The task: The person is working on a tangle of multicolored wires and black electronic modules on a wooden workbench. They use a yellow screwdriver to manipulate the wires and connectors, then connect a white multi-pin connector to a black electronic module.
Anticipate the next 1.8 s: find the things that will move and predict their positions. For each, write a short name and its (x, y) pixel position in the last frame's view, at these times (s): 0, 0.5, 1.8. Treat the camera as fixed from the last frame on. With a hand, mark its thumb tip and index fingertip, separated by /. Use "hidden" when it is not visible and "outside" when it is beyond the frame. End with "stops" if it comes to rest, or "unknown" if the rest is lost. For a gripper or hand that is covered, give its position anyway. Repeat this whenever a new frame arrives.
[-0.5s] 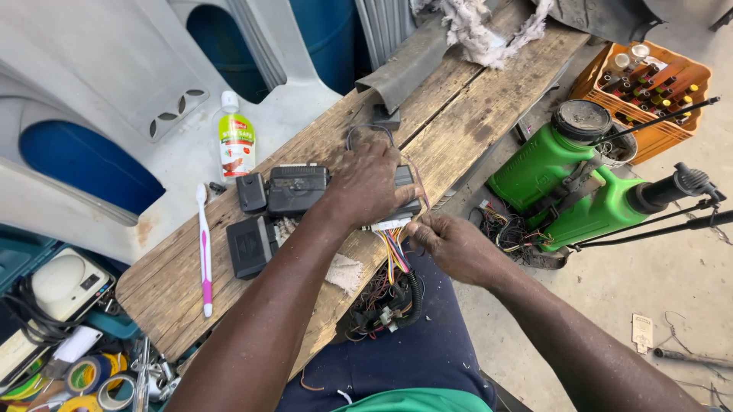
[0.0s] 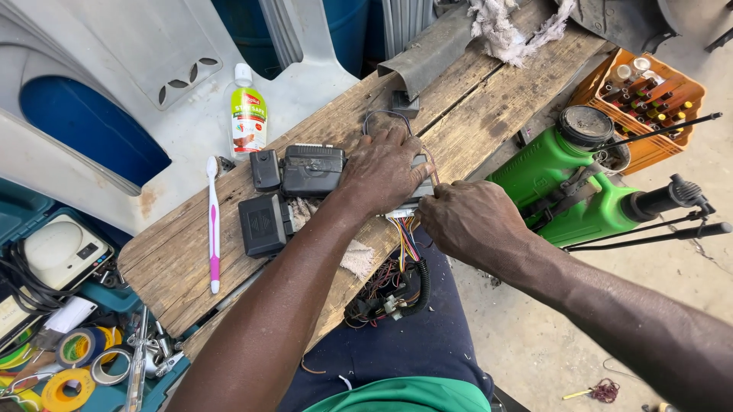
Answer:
left hand: (436, 164)/(416, 159) (436, 163)/(416, 157) (458, 171)/(419, 162)
right hand: (423, 216)/(441, 226) (415, 223)/(443, 237) (408, 230)/(403, 262)

